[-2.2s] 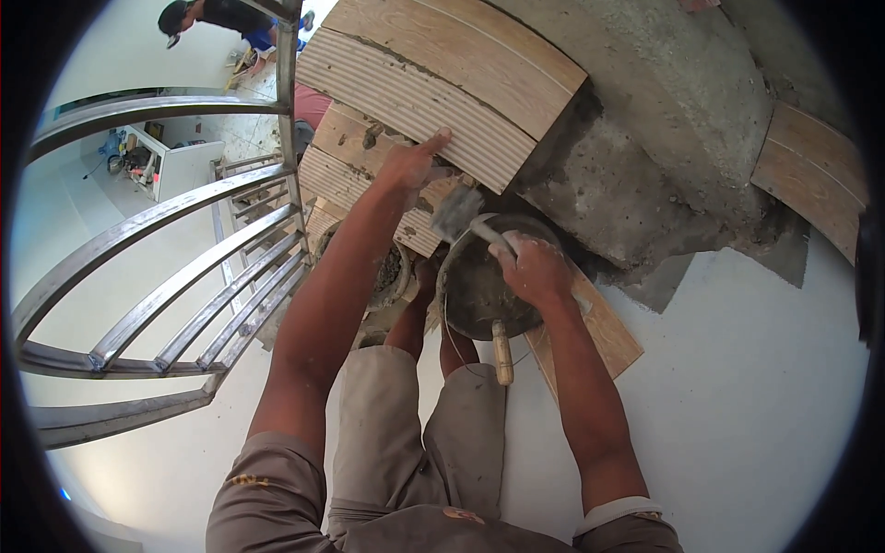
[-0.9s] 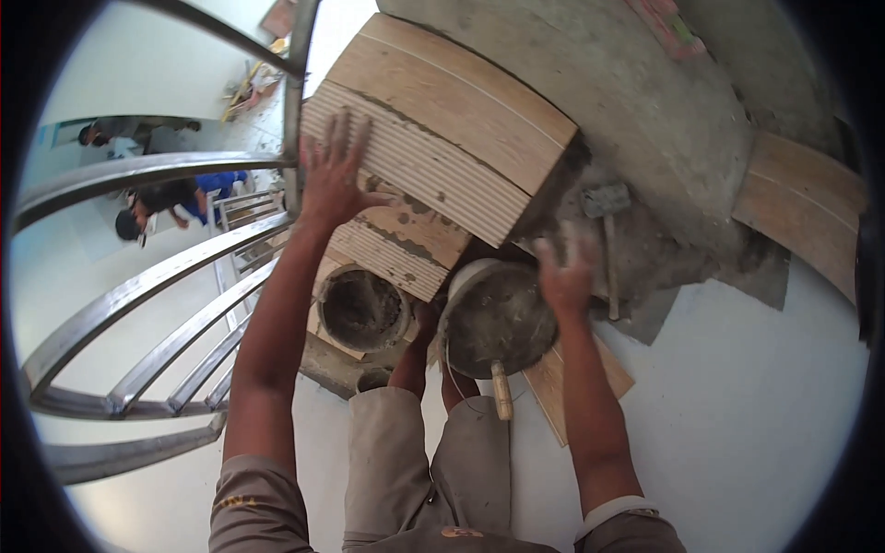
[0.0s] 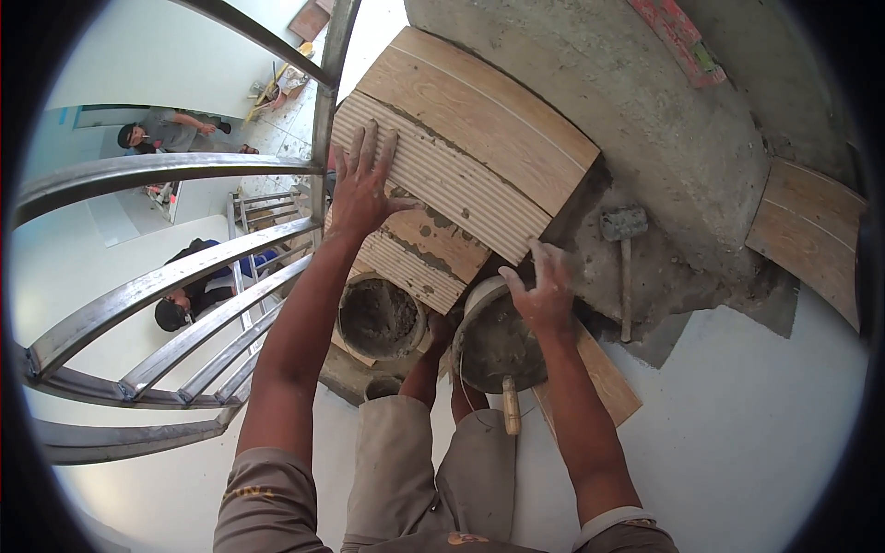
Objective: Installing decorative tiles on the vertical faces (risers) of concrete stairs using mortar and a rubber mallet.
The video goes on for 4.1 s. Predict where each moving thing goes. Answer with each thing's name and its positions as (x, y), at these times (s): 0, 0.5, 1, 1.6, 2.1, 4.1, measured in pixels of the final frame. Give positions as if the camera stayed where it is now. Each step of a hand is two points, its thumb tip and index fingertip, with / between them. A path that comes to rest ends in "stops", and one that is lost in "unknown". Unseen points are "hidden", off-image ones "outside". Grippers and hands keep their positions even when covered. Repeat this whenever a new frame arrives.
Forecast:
rubber mallet with wooden handle: (625, 250) (629, 240) (688, 236) (641, 174) (619, 121) (648, 110)
left hand: (420, 207)/(396, 133) (484, 162)/(442, 89) (490, 162)/(445, 89) (490, 165)/(444, 88) (445, 233)/(453, 143) (446, 230)/(450, 143)
right hand: (516, 268)/(539, 240) (619, 260)/(635, 252) (642, 194)/(646, 190) (601, 152)/(605, 149) (586, 104)/(587, 102) (612, 92)/(601, 95)

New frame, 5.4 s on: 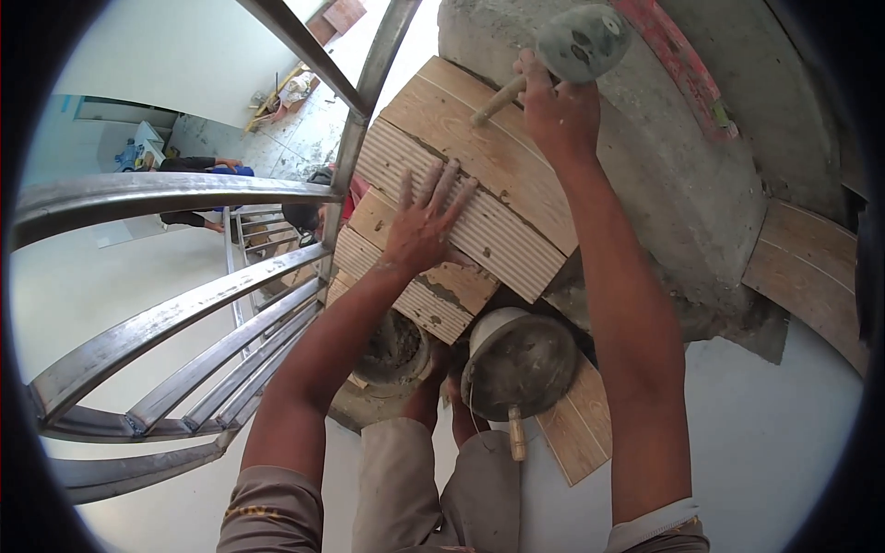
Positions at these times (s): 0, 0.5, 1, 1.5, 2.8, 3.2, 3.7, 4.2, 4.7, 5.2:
rubber mallet with wooden handle: (553, 64) (571, 68) (661, 191) (705, 206) (756, 232) stops
red spirit level: (683, 62) (683, 62) (683, 62) (683, 62) (620, 312) (600, 340) (408, 276) (411, 283) (392, 289) (392, 289)
small mortar bucket with wire handle: (391, 347) (391, 347) (391, 347) (391, 347) (391, 347) (391, 347) (384, 345) (391, 341) (393, 411) (533, 492)
left hand: (466, 266)/(474, 181) (459, 261)/(472, 181) (462, 259)/(474, 181) (436, 348)/(404, 252) (392, 391)/(370, 363) (392, 381)/(367, 362) (393, 407)/(364, 394) (353, 363)/(354, 362) (326, 430)/(332, 444) (387, 550)/outside
right hand: (525, 57)/(526, 59) (546, 56)/(541, 65) (630, 182)/(623, 186) (700, 223)/(710, 215) (609, 356)/(623, 347) (582, 388)/(589, 381) (427, 319)/(437, 306) (427, 335)/(441, 321) (566, 419)/(566, 417) (496, 429)/(507, 421)

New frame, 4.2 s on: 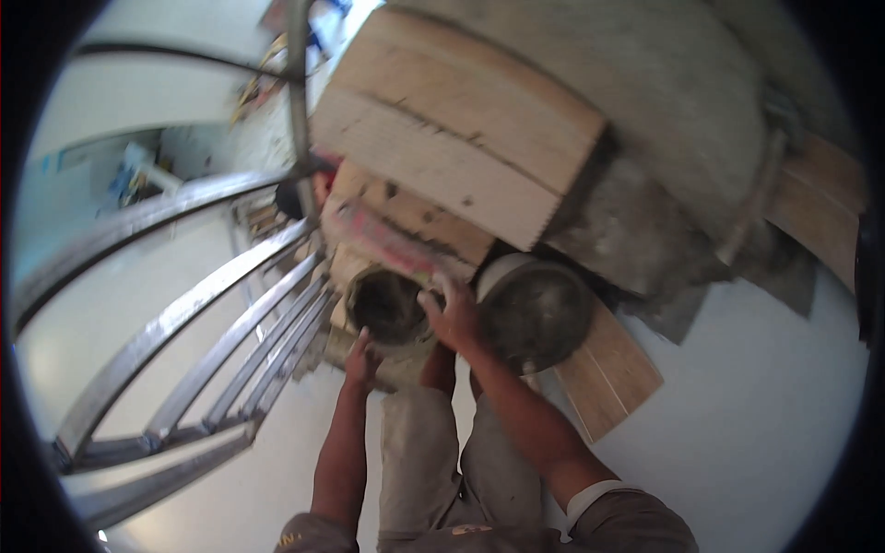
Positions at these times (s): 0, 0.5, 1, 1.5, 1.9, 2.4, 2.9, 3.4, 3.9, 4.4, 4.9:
red spirit level: (393, 246) (375, 256) stops
small mortar bucket with wire handle: (389, 307) (387, 387) (520, 485) (579, 484) (541, 499) (554, 473) (534, 459) (542, 472) (533, 454) (542, 461) (523, 473)
trowel with wooden handle: (523, 367) (523, 367) (514, 355) (523, 380) (527, 377) (557, 371) (590, 377) (567, 410) (560, 364) (539, 367) (516, 388)
left hand: (356, 336)/(359, 334) (328, 413)/(337, 425) (374, 538)/(381, 544) (447, 551)/(441, 527) outside/(453, 524) (509, 531)/(490, 504) (551, 516)/(531, 484) (555, 505)/(550, 479) (549, 486)/(551, 473) (531, 487)/(544, 480) (521, 498)/(543, 491)
right hand: (418, 298)/(431, 281) (576, 371)/(576, 369) (507, 386)/(519, 375) (509, 419)/(526, 403) (511, 412)/(528, 405) (545, 405)/(558, 395) (565, 423)/(575, 415) (559, 453)/(579, 439) (574, 394)/(577, 378) (548, 396)/(551, 378) (520, 419)/(524, 409)

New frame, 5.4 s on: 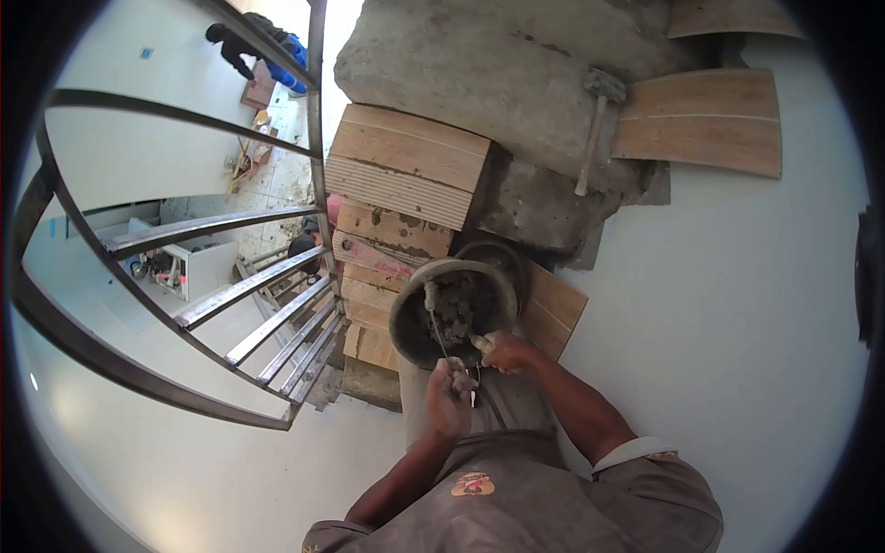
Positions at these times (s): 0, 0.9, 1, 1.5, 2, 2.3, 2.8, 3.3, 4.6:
small mortar bucket with wire handle: (452, 314) (441, 331) (425, 336) (428, 338) (441, 325) (460, 314) stops
trowel with wooden handle: (470, 332) (554, 244) (541, 245) (528, 224) (541, 268) (509, 328) (503, 338) (501, 348) (466, 360)
left hand: (435, 362)/(460, 366) (388, 389)/(411, 395) (379, 393)/(403, 398) (368, 402)/(395, 405) (417, 392)/(441, 393) (448, 379)/(457, 377) (423, 340)/(407, 351) (445, 354)/(426, 326) (453, 360)/(428, 337)
right hand: (484, 364)/(489, 357) (542, 273)/(555, 268) (531, 276)/(544, 272) (529, 230)/(529, 243) (545, 286)/(542, 303) (520, 348)/(532, 342) (508, 354)/(520, 348) (508, 362)/(510, 356) (467, 373)/(468, 365)

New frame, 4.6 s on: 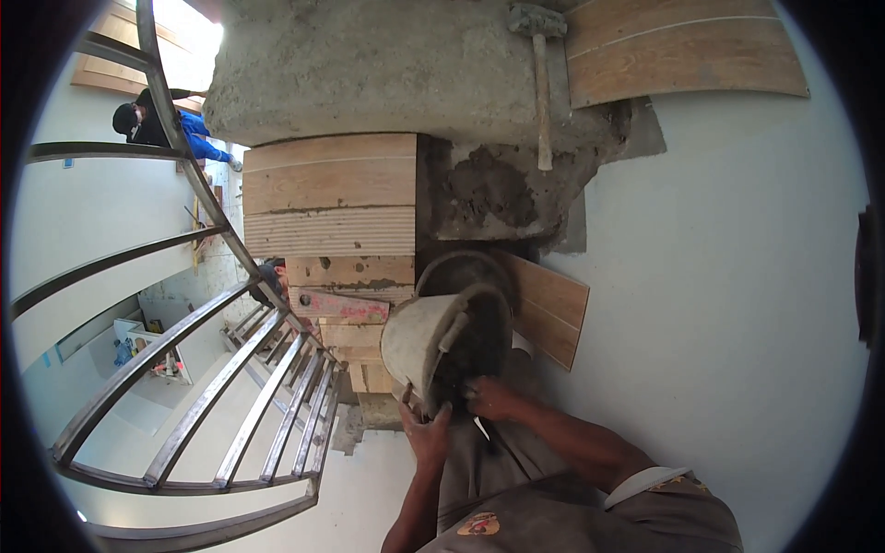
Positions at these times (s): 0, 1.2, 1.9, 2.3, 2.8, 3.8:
small mortar bucket with wire handle: (449, 351) (449, 374) (450, 373) (448, 377) (450, 375) (442, 381)
trowel with wooden handle: (467, 390) (460, 240) (471, 218) (499, 218) (500, 220) (525, 231)
left hand: (449, 406)/(414, 387) (431, 427)/(408, 415) (426, 428)/(407, 416) (425, 430)/(405, 415) (424, 431)/(406, 417) (413, 423)/(389, 411)
right hand: (473, 405)/(471, 394) (482, 244)/(472, 258) (465, 223)/(474, 243) (504, 233)/(522, 235) (501, 211)/(492, 238) (530, 254)/(539, 268)

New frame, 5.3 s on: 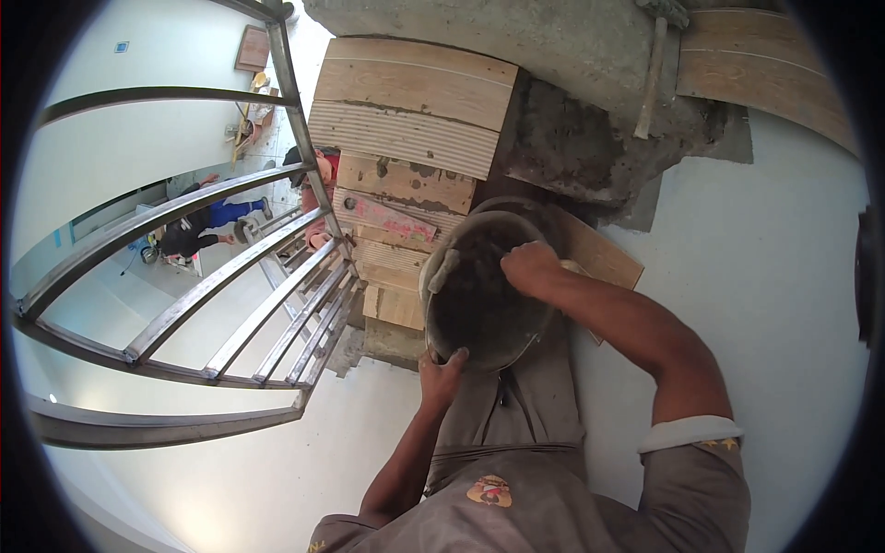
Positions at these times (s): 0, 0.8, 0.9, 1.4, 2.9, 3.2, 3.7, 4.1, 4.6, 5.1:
small mortar bucket with wire handle: (487, 292) (484, 295) (482, 294) (466, 305) (470, 314) (468, 315) (463, 309) (455, 313) stops
trowel with wooden handle: (503, 263) (487, 313) (484, 322) (528, 326) (618, 201) (563, 167) (567, 205) (533, 280) (521, 275) (511, 267)
left hand: (461, 354)/(455, 342) (460, 355)/(451, 341) (458, 354)/(447, 338) (429, 356)/(423, 345) (425, 363)/(419, 347) (426, 363)/(421, 350) (427, 352)/(418, 337) (408, 354)/(407, 348) stops
right hand: (515, 274)/(518, 277) (511, 335)/(508, 328) (508, 340)/(506, 333) (545, 365)/(547, 349) (619, 203)/(596, 216) (565, 160)/(551, 184) (574, 213)/(566, 233) (532, 300)/(541, 308) (515, 287)/(524, 298) (507, 270)/(512, 283)

